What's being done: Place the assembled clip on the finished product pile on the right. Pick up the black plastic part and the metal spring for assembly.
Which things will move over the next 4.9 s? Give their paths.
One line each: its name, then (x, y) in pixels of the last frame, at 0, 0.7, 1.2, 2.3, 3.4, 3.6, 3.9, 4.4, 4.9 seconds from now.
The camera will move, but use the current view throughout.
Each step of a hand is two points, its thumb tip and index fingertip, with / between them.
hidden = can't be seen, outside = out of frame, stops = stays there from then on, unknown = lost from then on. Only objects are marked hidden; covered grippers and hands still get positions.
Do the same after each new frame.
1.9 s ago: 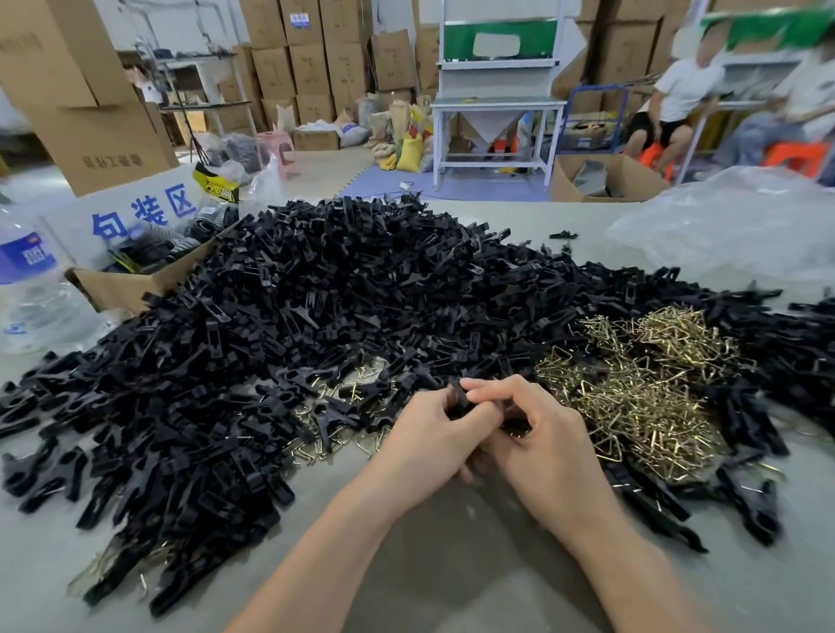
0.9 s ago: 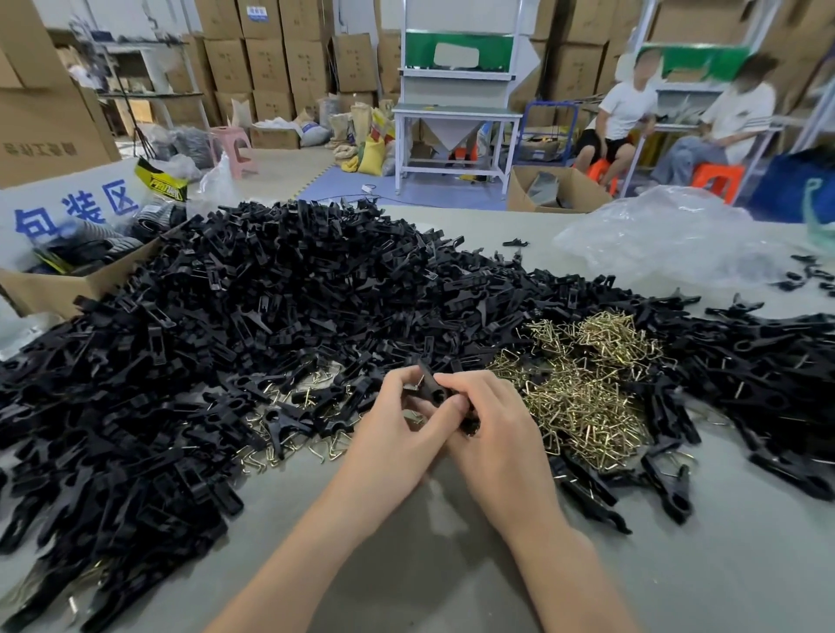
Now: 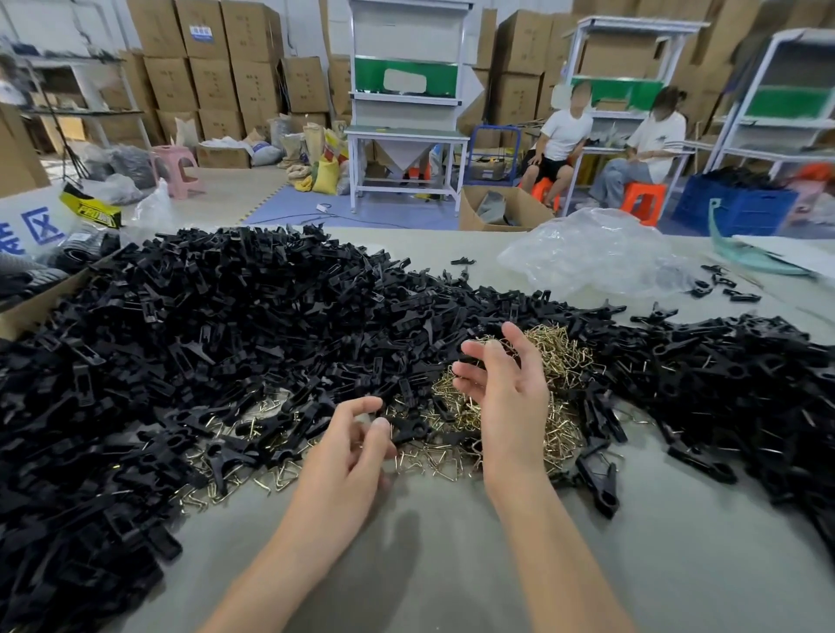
black plastic clip half: hidden hidden hidden (398, 425) (380, 411) (389, 412) (380, 403) (393, 385) (388, 400)
black plastic clip half: hidden hidden hidden (316, 418) (346, 410) (349, 407) (361, 398) (369, 386) (369, 394)
left hand: (382, 421)/(388, 407) (378, 417)/(385, 404) (384, 423)/(390, 405) (333, 412)/(325, 402) (359, 410)/(368, 387) (367, 408)/(379, 390) (361, 403)/(374, 387) (358, 406)/(365, 377) (364, 407)/(367, 381)
right hand: (492, 341)/(503, 319) (423, 387)/(414, 372) (424, 393)/(412, 375) (391, 422)/(386, 407) (367, 418)/(365, 371) (368, 412)/(367, 374) (366, 417)/(370, 385) (391, 405)/(397, 364) (380, 417)/(381, 404)

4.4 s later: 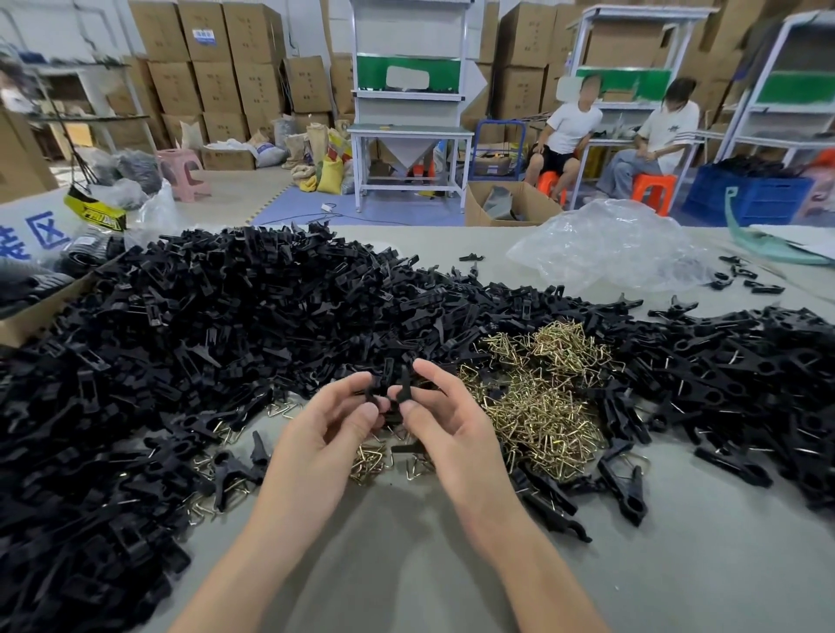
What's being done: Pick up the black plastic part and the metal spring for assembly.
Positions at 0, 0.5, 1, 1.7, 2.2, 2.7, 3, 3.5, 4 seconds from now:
black plastic clip half: (404, 388) (401, 404) (389, 399) (404, 410) (436, 393) (420, 398) (410, 402) (411, 400) (397, 402)
black plastic clip half: (380, 389) (380, 398) (378, 397) (395, 413) (431, 404) (415, 408) (405, 413) (406, 411) (392, 412)
left hand: (369, 410)/(376, 379) (375, 411)/(378, 384) (378, 411)/(377, 387) (383, 417)/(398, 398) (393, 460)/(384, 432) (352, 411)/(363, 409) (358, 416)/(367, 416) (355, 405)/(364, 413) (357, 398)/(366, 399)
right hand: (404, 409)/(408, 365) (393, 421)/(393, 408) (395, 425)/(393, 385) (398, 427)/(401, 380) (428, 398)/(440, 379) (416, 410)/(429, 391) (412, 416)/(425, 397) (409, 413)/(424, 394) (392, 418)/(409, 396)

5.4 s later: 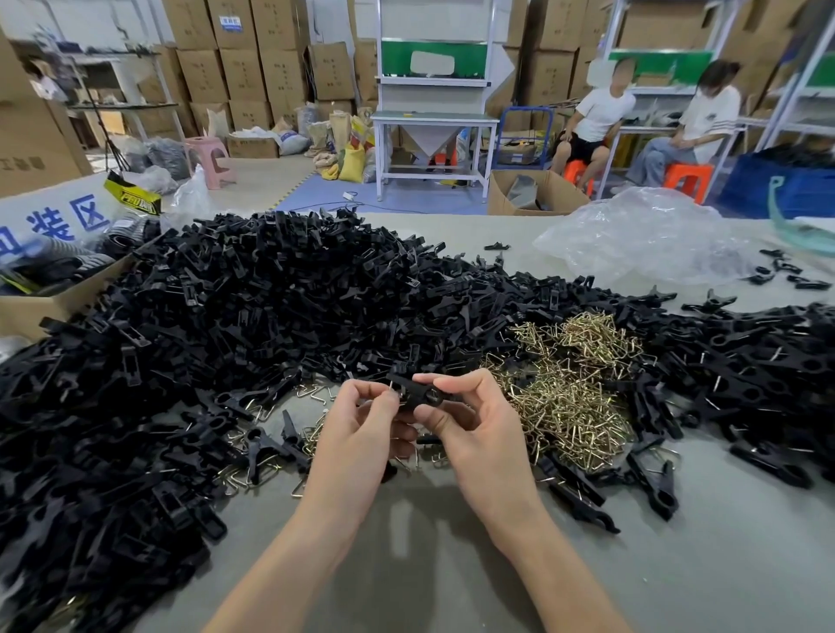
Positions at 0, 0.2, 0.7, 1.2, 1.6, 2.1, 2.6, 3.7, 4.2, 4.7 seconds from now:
black plastic clip half: (417, 393) (423, 393) (402, 400) (408, 402) (407, 407) (407, 408) (406, 409) (401, 411) (400, 412) hidden
left hand: (389, 392)/(395, 398) (393, 396)/(399, 404) (421, 379)/(426, 415) (437, 395)/(429, 414) (440, 398)/(428, 425) (442, 401)/(426, 426) (438, 404)/(430, 419) (442, 413)/(438, 436) (451, 424)/(460, 432) (436, 436)/(455, 429)
right hand: (419, 410)/(435, 392) (419, 407)/(436, 389) (408, 420)/(418, 397) (414, 417)/(420, 395) (413, 419)/(421, 397) (415, 424)/(419, 401) (413, 425)/(416, 397) (413, 432)/(418, 415) (398, 438)/(403, 414) (407, 456)/(387, 426)

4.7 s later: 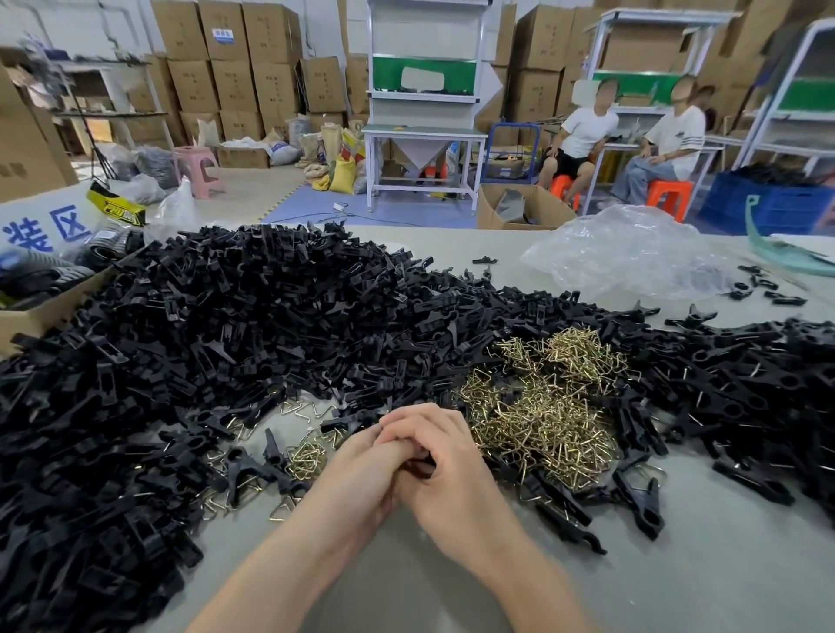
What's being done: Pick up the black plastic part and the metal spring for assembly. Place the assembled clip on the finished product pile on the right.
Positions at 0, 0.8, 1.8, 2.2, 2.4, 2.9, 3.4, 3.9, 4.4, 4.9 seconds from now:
black plastic clip half: hidden hidden hidden hidden hidden hidden hidden (419, 419) (595, 384) hidden
left hand: (421, 455)/(440, 448) (411, 446)/(418, 403) (404, 447)/(423, 398) (396, 451)/(422, 406) (396, 449)/(423, 405) (394, 451)/(423, 409) (390, 456)/(418, 412) (437, 424)/(409, 380) (329, 334)/(350, 268) (335, 358)/(364, 341)
right hand: (390, 476)/(370, 446) (393, 469)/(370, 438) (387, 469)/(370, 441) (387, 478)/(366, 442) (386, 475)/(366, 442) (390, 477)/(367, 441) (391, 482)/(360, 445) (416, 432)/(413, 404) (566, 371)/(590, 345) (502, 347)/(495, 323)

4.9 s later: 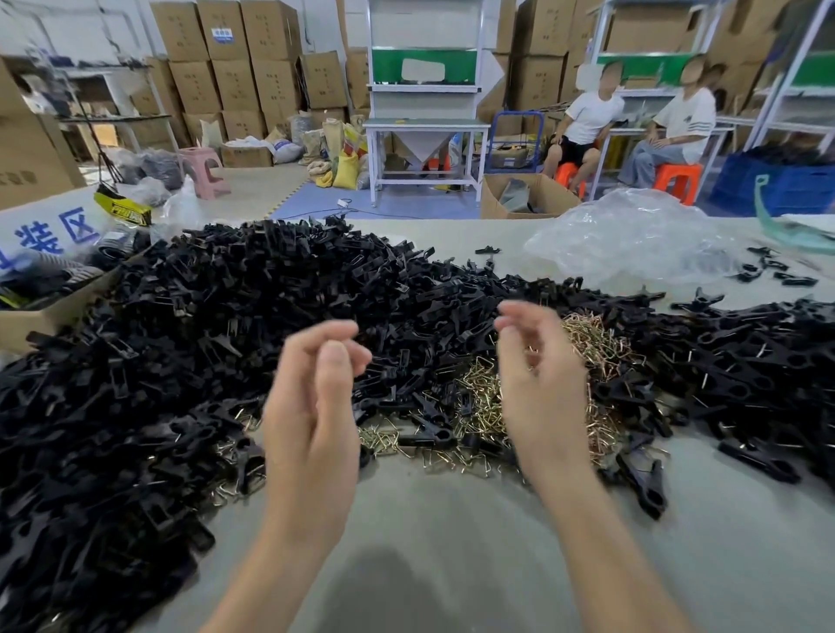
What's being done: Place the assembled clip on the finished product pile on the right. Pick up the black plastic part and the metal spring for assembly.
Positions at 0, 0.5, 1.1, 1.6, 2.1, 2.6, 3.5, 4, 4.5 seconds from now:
black plastic clip half: hidden hidden hidden hidden (415, 422) (426, 407) (468, 357) (423, 377) (422, 382)
black plastic clip half: hidden hidden hidden hidden hidden hidden (362, 359) (409, 377) (409, 381)
left hand: (334, 343)/(362, 327) (382, 392)/(401, 378) (400, 399)/(414, 383) (399, 414)/(396, 391) (382, 417)/(379, 398) (361, 391)/(361, 368) (362, 359)/(363, 342) (400, 389)/(408, 366) (398, 388)/(409, 368)
right hand: (501, 332)/(494, 308) (427, 402)/(416, 385) (416, 414)/(410, 406) (420, 414)/(412, 406) (408, 422)/(406, 398) (415, 405)/(416, 391) (465, 356)/(449, 351) (423, 387)/(415, 364) (418, 388)/(409, 364)

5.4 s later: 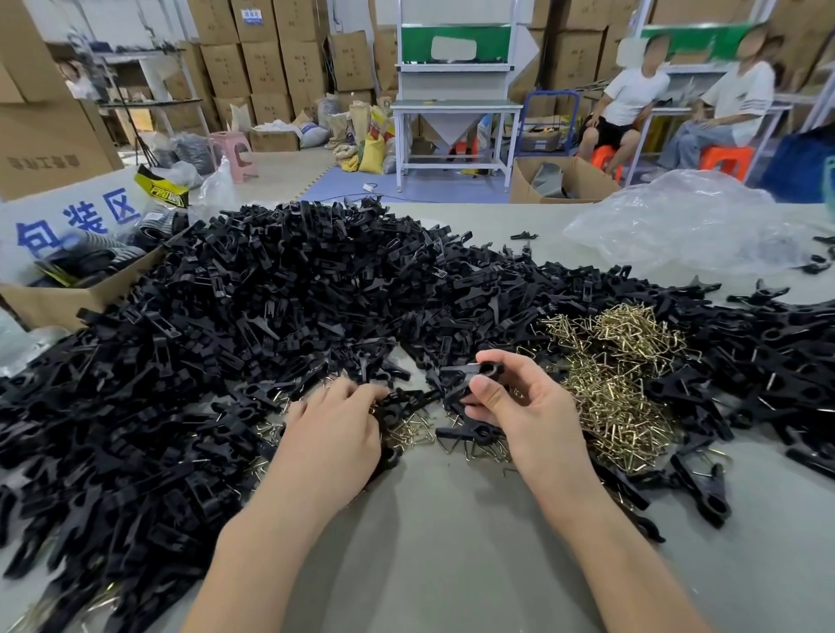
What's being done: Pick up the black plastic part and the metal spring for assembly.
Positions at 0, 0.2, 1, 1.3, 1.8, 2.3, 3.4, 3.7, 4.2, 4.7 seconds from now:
black plastic clip half: (472, 373) (475, 372) (474, 373) (473, 371) (468, 368) (452, 373) stops
black plastic clip half: (467, 386) (470, 384) (469, 386) (468, 384) (463, 381) (447, 386) stops
brass wire spring: hidden hidden hidden hidden (406, 373) (427, 371) (425, 362) (424, 358) (421, 357) (429, 362)
left hand: (360, 405)/(388, 378) (372, 414)/(404, 387) (381, 409)/(415, 391) (394, 401)/(410, 387) (396, 369)/(419, 356) (417, 368)/(426, 352) (420, 366)/(423, 365) (417, 362)/(425, 356) (415, 361)/(430, 359) (426, 370)/(432, 365)
right hand: (473, 378)/(473, 357) (474, 375)/(476, 357) (474, 374)/(478, 352) (475, 374)/(479, 354) (464, 379)/(469, 359) (452, 392)/(459, 364) (444, 397)/(465, 374) (445, 397)/(462, 372) (442, 397)/(461, 372) (449, 394)/(464, 367)

